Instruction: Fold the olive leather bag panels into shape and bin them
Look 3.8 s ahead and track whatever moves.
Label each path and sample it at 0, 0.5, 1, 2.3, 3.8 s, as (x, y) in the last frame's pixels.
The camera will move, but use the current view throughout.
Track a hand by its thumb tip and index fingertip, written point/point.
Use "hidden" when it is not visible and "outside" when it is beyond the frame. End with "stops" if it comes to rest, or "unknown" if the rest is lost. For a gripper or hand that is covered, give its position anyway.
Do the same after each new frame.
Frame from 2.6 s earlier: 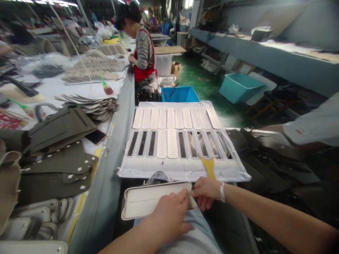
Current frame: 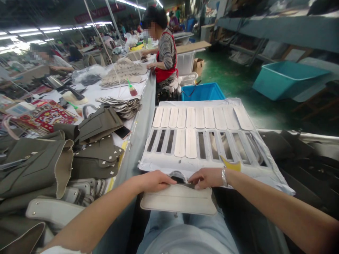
left hand: (169, 187)/(179, 185) (163, 192)/(176, 186) (148, 188)/(160, 185) (195, 219)/(196, 217) (178, 211)/(176, 208)

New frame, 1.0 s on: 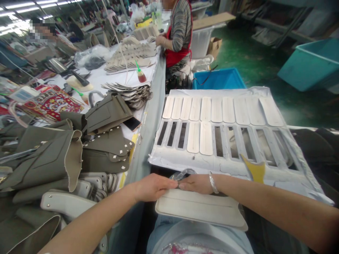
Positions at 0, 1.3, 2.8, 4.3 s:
olive leather bag with cream base: (200, 207) (202, 209) (200, 206) (196, 199)
left hand: (165, 191)/(179, 188) (225, 234)/(225, 231) (203, 222)/(201, 218) (191, 213)/(191, 199)
right hand: (178, 187)/(176, 190) (257, 245)/(249, 237) (228, 220)/(220, 229) (202, 209)/(198, 220)

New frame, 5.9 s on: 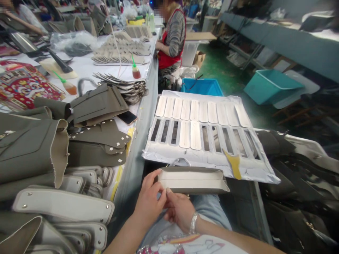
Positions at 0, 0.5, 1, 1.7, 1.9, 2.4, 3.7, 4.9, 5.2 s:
olive leather bag with cream base: (192, 181) (197, 184) (199, 183) (208, 188) (206, 186) (211, 177) (201, 184) (198, 187) (201, 188)
yellow plastic scraper: (234, 164) (234, 164) (235, 163) (232, 159) (232, 165) (233, 189) (228, 192) (243, 204) (239, 201)
left hand: (163, 189)/(163, 193) (170, 189)/(166, 176) (223, 202)/(221, 174) (236, 184)/(229, 174) (229, 177)/(228, 172) (235, 175)/(241, 178) (229, 172)/(231, 176) (227, 200)/(228, 173) (226, 197)/(234, 171)
right hand: (164, 186)/(161, 200) (224, 192)/(224, 205) (242, 167)/(246, 164) (235, 161)/(233, 160) (246, 170)/(239, 164) (235, 168)/(242, 179) (225, 169)/(229, 178) (257, 202)/(253, 205) (251, 196)/(247, 201)

